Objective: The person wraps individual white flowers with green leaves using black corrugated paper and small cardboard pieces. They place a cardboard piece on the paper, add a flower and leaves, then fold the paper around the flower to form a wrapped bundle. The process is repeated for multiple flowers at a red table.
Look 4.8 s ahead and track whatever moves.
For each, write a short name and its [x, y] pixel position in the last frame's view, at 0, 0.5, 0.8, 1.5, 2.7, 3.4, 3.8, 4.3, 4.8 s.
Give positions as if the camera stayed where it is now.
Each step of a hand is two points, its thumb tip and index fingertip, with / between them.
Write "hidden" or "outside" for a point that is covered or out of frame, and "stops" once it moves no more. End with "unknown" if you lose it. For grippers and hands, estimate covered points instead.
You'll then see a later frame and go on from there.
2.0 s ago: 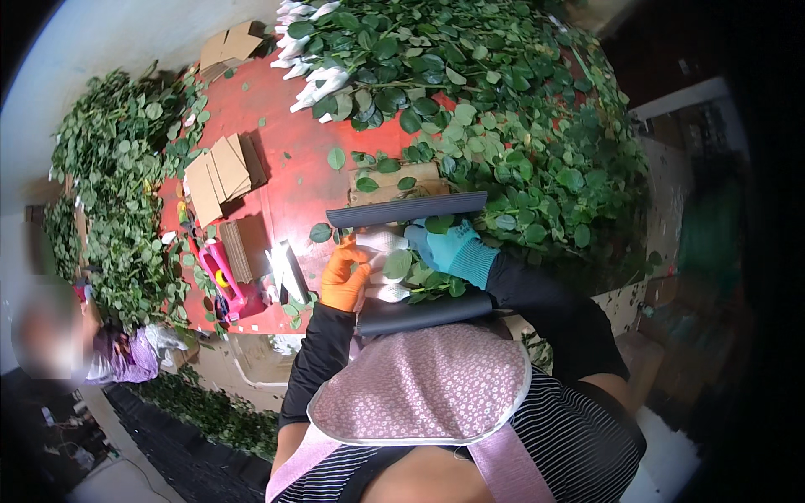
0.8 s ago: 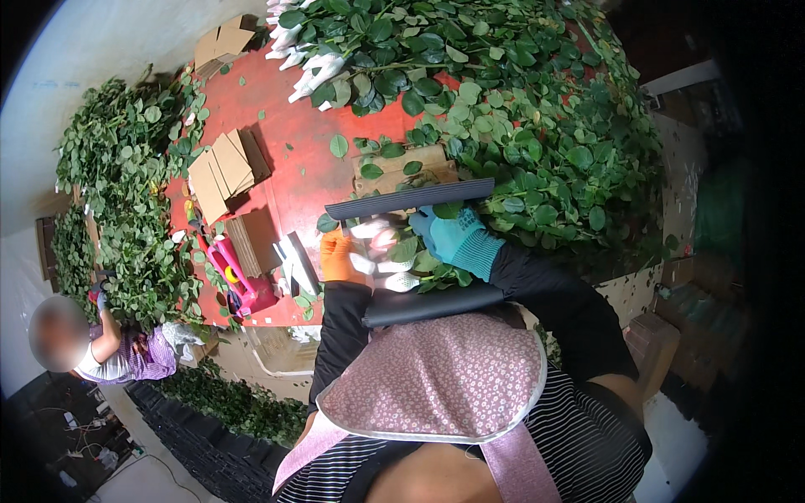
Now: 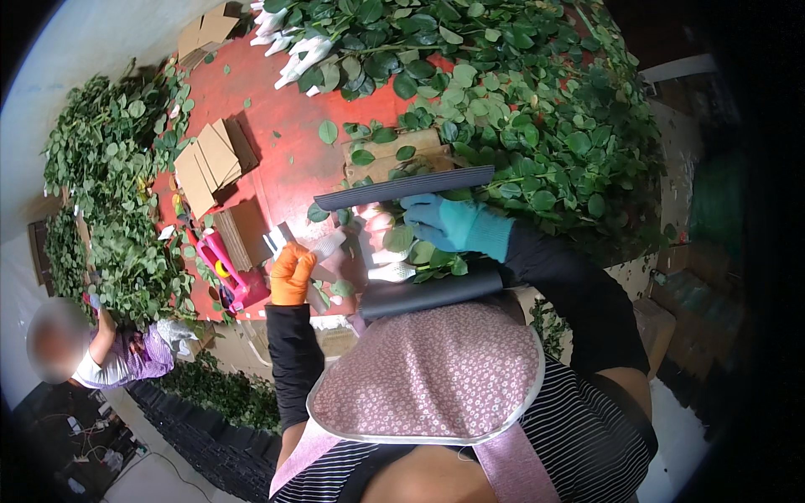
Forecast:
bunch of pale pink roses with leaves: [425, 246] [423, 246] [419, 244] [423, 229] [425, 220] [433, 223] [432, 220] [427, 234] [425, 244]
left hand: [319, 256]/[313, 264] [374, 266]/[370, 272] [355, 264]/[358, 272] [311, 342]/[296, 329] [375, 291]/[394, 271] [398, 273]/[407, 258] [402, 271]/[408, 249] [395, 271]/[402, 248] [385, 268]/[398, 250]
right hand: [426, 232]/[412, 224] [431, 240]/[418, 227] [432, 242]/[424, 230] [439, 272]/[433, 258] [426, 260]/[432, 252] [428, 246]/[431, 232] [426, 244]/[429, 231] [428, 236]/[426, 226] [416, 233]/[401, 204]

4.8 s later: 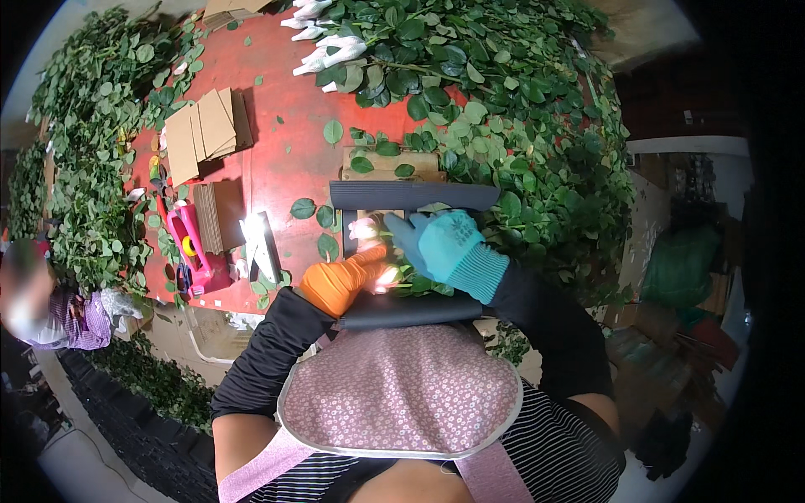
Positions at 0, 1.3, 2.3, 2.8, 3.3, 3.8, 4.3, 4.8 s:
left hand: [364, 279]/[380, 263] [370, 265]/[380, 249] [367, 271]/[381, 249] [376, 265]/[386, 245] [310, 257]/[328, 246] [325, 267]/[347, 248] [363, 271]/[378, 241] [377, 264]/[385, 238]
right hand: [404, 249]/[395, 219] [429, 266]/[413, 249] [407, 222]/[397, 203] [412, 243]/[393, 214] [406, 238]/[391, 211] [409, 240]/[414, 230] [416, 238]/[419, 229] [404, 236]/[402, 213]

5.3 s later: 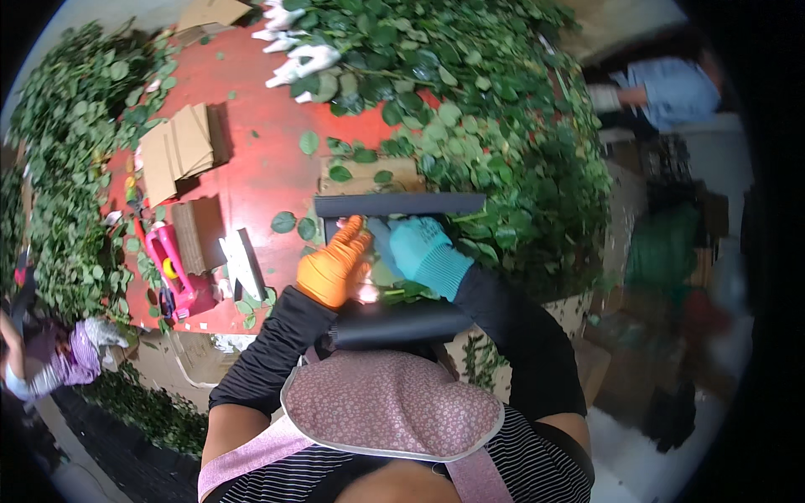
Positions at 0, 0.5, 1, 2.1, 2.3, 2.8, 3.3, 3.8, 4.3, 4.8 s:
bunch of pale pink roses with leaves: [402, 264] [424, 246] [418, 247] [395, 249] [396, 249] [403, 256] [399, 255] stops
left hand: [361, 266]/[366, 236] [359, 234]/[361, 213] [341, 243]/[366, 226] [348, 252]/[364, 244] [354, 256]/[371, 251] [367, 273]/[355, 246] [365, 274]/[352, 252] [366, 282]/[376, 262] [362, 281]/[373, 253] [357, 275]/[368, 233]
right hand: [387, 241]/[380, 221] [469, 350]/[462, 315] [483, 319]/[483, 284] [395, 275]/[401, 261] [395, 273]/[400, 262] [385, 259]/[396, 251] [396, 261]/[400, 250] [390, 241]/[398, 235] [385, 243]/[386, 228] [385, 236]/[378, 212]

